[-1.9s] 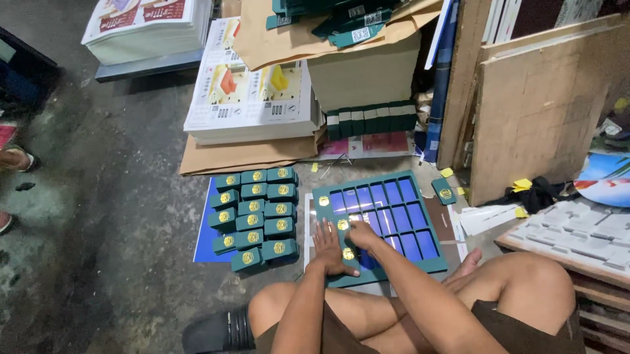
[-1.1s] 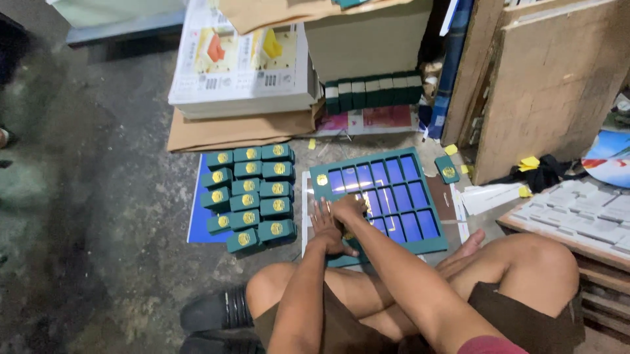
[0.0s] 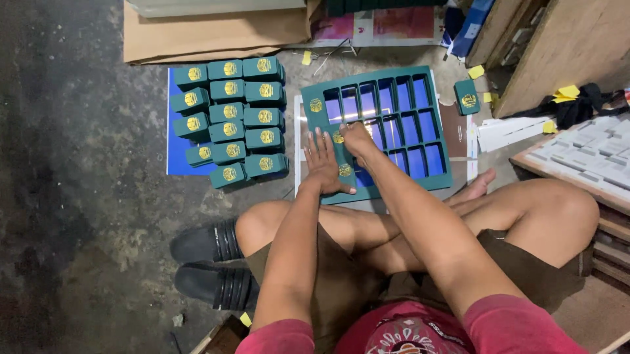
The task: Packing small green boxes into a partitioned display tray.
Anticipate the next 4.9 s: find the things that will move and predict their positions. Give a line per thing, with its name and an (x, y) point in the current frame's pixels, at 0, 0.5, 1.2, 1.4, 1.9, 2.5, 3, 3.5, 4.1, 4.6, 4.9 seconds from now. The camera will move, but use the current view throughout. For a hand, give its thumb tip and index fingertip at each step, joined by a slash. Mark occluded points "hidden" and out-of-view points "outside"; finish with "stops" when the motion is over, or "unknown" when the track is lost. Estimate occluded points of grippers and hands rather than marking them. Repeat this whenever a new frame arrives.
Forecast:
stack of green tags with gold logo: (341, 146) (339, 141) (338, 138) (340, 139) (338, 140) (335, 141) (387, 187) (384, 222) (407, 224) (407, 233) (408, 235)
left hand: (355, 191)/(326, 134) (355, 190)/(324, 132) (342, 136)/(328, 132) (341, 135)/(328, 132) (340, 131)/(338, 133) (330, 130)/(329, 131) (380, 201)/(362, 186) (381, 193)/(373, 193) (390, 203)/(384, 208) (398, 213)/(408, 230) (399, 213)/(413, 234)
right hand: (343, 127)/(342, 135) (343, 122)/(343, 124) (343, 121)/(340, 122) (344, 122)/(341, 123) (344, 116)/(348, 129) (342, 146)/(345, 135) (392, 190)/(393, 157) (422, 227)/(419, 196) (416, 226)/(416, 232) (427, 226)/(420, 227) (430, 221)/(422, 220)

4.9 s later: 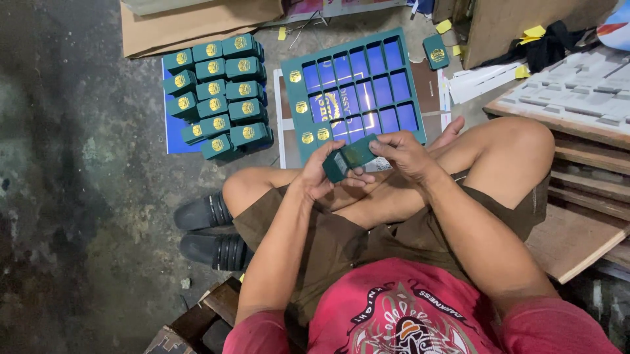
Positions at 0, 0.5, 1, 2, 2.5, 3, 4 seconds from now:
stack of green tags with gold logo: (351, 157) (354, 155) (334, 149) (350, 159) (349, 158) (351, 161) (350, 166)
left hand: (341, 138)/(355, 157) (337, 134)/(357, 150) (320, 129)/(320, 129) (334, 141)/(342, 148) (331, 143)/(339, 146) (332, 145)/(341, 149) (335, 149)/(343, 155)
right hand: (371, 143)/(364, 143) (377, 141)/(369, 141) (374, 130)/(353, 142) (351, 164)/(348, 150) (360, 159)/(357, 149) (365, 158)/(363, 155) (367, 161)/(367, 159)

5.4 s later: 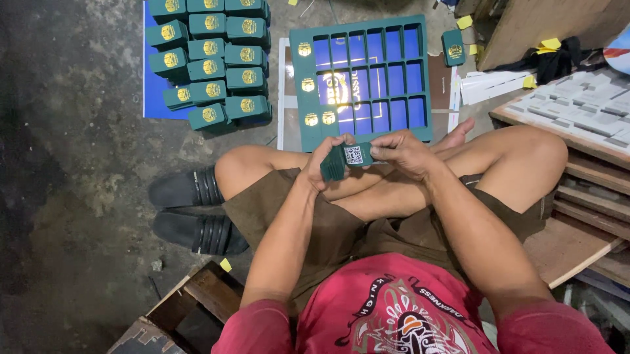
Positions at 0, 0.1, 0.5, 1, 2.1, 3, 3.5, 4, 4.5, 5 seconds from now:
stack of green tags with gold logo: (351, 157) (352, 157) (352, 158) (352, 157) (343, 145) (163, 86) (168, 80) stops
left hand: (341, 136)/(346, 143) (341, 138)/(345, 146) (341, 140)/(345, 148) (338, 142)/(342, 150) (345, 139)/(338, 136) (166, 99)/(168, 100) (156, 98)/(157, 102) (280, 113)/(275, 99) (306, 121)/(296, 116) (319, 135)/(309, 86)
right hand: (371, 153)/(366, 149) (371, 152)/(364, 150) (372, 151)/(365, 150) (368, 151)/(361, 149) (352, 157)/(356, 145) (344, 136)/(345, 102) (343, 134)/(344, 104) (355, 123)/(349, 106) (336, 127)/(329, 122) (335, 122)/(343, 103)

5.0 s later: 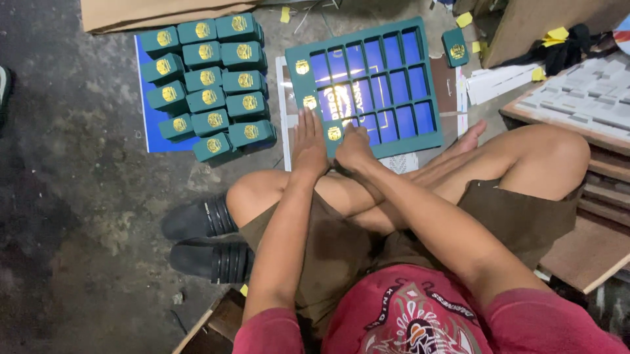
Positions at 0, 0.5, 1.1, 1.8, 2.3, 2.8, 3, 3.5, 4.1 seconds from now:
stack of green tags with gold logo: (335, 139) (339, 130) (336, 118) (333, 140) (334, 134) stops
left hand: (329, 161)/(314, 114) (321, 134)/(320, 111) (321, 135)/(314, 106) (325, 141)/(318, 111) (334, 159)/(315, 110) (330, 155)/(316, 109) (337, 160)/(319, 109) (337, 156)/(316, 106) (340, 155)/(314, 105)
right hand: (344, 145)/(350, 125) (338, 138)/(343, 130) (334, 128)/(344, 124) (334, 126)/(347, 117) (335, 123)/(346, 119) (337, 123)/(355, 112) (343, 118)/(363, 110) (343, 117)/(344, 116) (339, 137)/(340, 130)

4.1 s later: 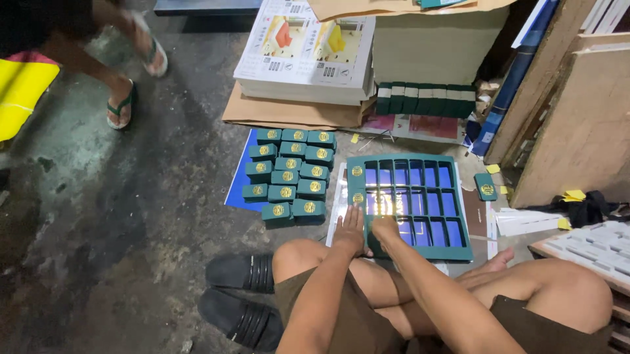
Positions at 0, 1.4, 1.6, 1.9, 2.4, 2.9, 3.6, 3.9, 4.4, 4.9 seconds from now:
left hand: (372, 255)/(359, 210) (376, 254)/(354, 206) (374, 255)/(354, 207) (374, 256)/(354, 208) (380, 257)/(358, 205) (367, 225)/(358, 228) (370, 226)/(351, 230) (370, 228)/(361, 228) (369, 232)/(357, 234) (378, 219)/(366, 233)
right hand: (376, 237)/(377, 233) (371, 218)/(370, 220) (372, 218)/(371, 219) (372, 219)/(372, 219) (371, 217)/(373, 217) (370, 219)/(371, 222) (370, 220)/(371, 223) (370, 220)/(370, 223) (378, 219)/(372, 229) (377, 221)/(374, 224)

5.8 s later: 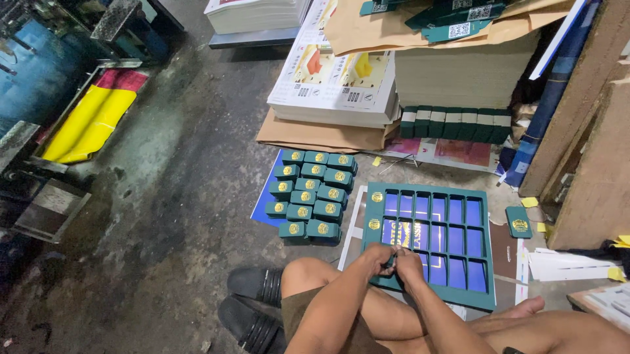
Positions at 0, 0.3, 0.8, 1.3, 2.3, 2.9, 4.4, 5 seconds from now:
stack of green tags with gold logo: (389, 261) (384, 260) (388, 257) (387, 269) (433, 265) (415, 270) (434, 272) (429, 271)
left hand: (396, 247)/(393, 257) (393, 251)/(387, 258) (391, 267)/(383, 256) (388, 265)/(381, 257) (402, 244)/(394, 245) (404, 246)/(407, 251) (418, 243)/(422, 256) (410, 249)/(417, 252)
right hand: (398, 248)/(391, 255) (393, 248)/(389, 255) (392, 250)/(388, 256) (386, 251)/(389, 256) (448, 270)/(449, 258) (432, 274)/(428, 267) (464, 265)/(446, 262) (437, 284)/(439, 276)

